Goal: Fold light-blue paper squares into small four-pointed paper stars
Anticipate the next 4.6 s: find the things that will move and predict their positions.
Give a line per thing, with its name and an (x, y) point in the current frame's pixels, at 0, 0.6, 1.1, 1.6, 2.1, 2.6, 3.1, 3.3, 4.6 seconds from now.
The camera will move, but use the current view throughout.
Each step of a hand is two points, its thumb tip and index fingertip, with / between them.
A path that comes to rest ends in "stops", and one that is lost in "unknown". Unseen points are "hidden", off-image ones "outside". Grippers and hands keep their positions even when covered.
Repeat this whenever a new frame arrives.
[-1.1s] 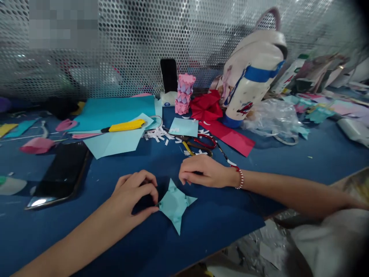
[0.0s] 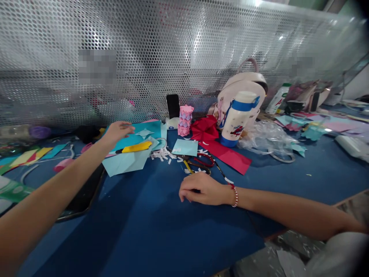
light-blue paper square: (135, 160) (126, 156) (161, 189) (162, 190) (164, 197) (161, 196) (168, 215) (170, 217) (161, 203)
left hand: (140, 125)/(140, 124) (135, 149)/(134, 143) (156, 186)/(161, 177) (155, 187)/(158, 183) (156, 185)/(161, 174) (142, 186)/(156, 172) (145, 208)/(153, 212) (149, 216)/(168, 209) (142, 221)/(159, 217)
right hand: (179, 193)/(183, 203) (179, 197)/(183, 204) (177, 199)/(169, 192) (180, 200)/(175, 202) (181, 210)/(177, 207) (185, 201)/(179, 203) (178, 214)/(172, 216) (179, 216)/(173, 217) (174, 224)/(156, 206)

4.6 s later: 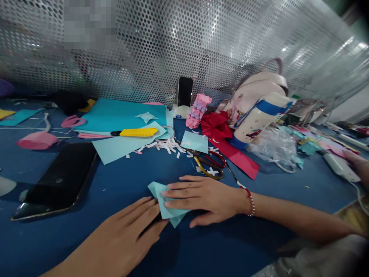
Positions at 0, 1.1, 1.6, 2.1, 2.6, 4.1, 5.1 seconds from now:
left hand: (151, 227)/(168, 220) (142, 223)/(149, 216) (142, 219)/(150, 217) (145, 219)/(165, 196) (150, 224)/(168, 199) (157, 231)/(168, 199) (159, 243)/(164, 200)
right hand: (188, 230)/(165, 207) (198, 204)/(174, 214) (198, 205)/(175, 216) (197, 209)/(176, 221) (197, 214)/(175, 223) (193, 219)/(175, 223) (192, 220)/(174, 223)

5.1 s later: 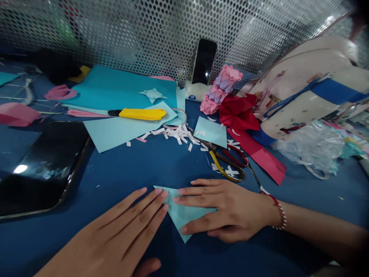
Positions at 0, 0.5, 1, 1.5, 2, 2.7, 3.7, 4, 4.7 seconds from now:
left hand: (163, 257)/(173, 209) (167, 251)/(177, 203) (165, 257)/(172, 203) (163, 258)/(175, 208) outside/(182, 229) (160, 271)/(178, 229) unknown
right hand: (207, 235)/(183, 233) (206, 235)/(182, 233) (206, 237)/(183, 233) (205, 233)/(181, 230) (207, 229)/(180, 207) (202, 227)/(177, 204) (202, 231)/(181, 204) (217, 243)/(201, 205) (247, 210)/(222, 194)

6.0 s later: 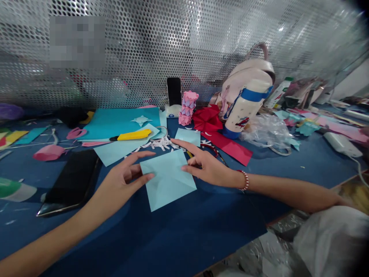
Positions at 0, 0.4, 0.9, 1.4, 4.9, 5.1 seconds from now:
light-blue paper square: (167, 178) (165, 181) (175, 202) (175, 191) stops
left hand: (158, 173)/(155, 157) (153, 171)/(151, 159) (148, 205)/(170, 191) (161, 211)/(177, 204) (171, 244)/(179, 208) (184, 234)/(186, 205)
right hand: (181, 169)/(170, 142) (197, 169)/(165, 174) (188, 201)/(181, 204) (188, 204)/(188, 198) (182, 193)/(176, 191) (184, 192)/(175, 188)

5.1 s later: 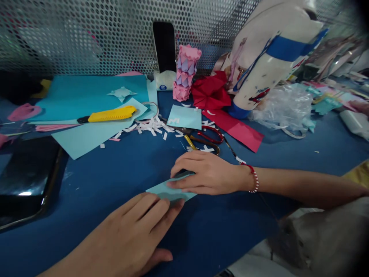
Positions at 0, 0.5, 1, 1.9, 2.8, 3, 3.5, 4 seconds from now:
light-blue paper square: (171, 192) (178, 187) (175, 194) (180, 203) (166, 185) (164, 186) (166, 183) (167, 183)
left hand: (183, 245)/(184, 205) (197, 227)/(201, 190) (175, 198)/(173, 177) (141, 193)/(157, 196) (143, 218)/(169, 196) (170, 243)/(184, 209) (173, 238)/(184, 201) (173, 233)/(183, 201)
right hand: (181, 192)/(169, 185) (192, 165)/(173, 165) (180, 172)/(172, 168) (202, 220)/(191, 202) (175, 181)/(184, 179) (174, 177)/(182, 176) (175, 164)/(173, 165) (173, 163)/(172, 164)

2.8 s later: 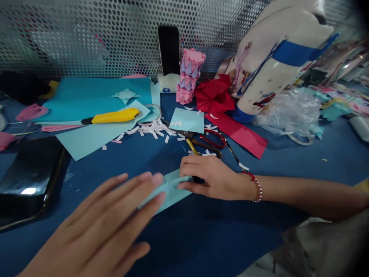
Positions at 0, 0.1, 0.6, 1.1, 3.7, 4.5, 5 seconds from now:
light-blue paper square: (166, 191) (164, 192) (166, 187) (167, 188) (165, 186) (172, 185) (168, 202)
left hand: (141, 225)/(168, 205) (168, 252)/(184, 216) (172, 246)/(183, 207) (172, 240)/(183, 207) (174, 249)/(181, 194) (168, 210)/(187, 193) (162, 191)/(158, 190)
right hand: (176, 187)/(185, 185) (174, 183)/(183, 182) (175, 169)/(174, 169) (174, 168)/(173, 169) (184, 187)/(163, 178) (184, 169)/(168, 159) (181, 183)/(165, 168)

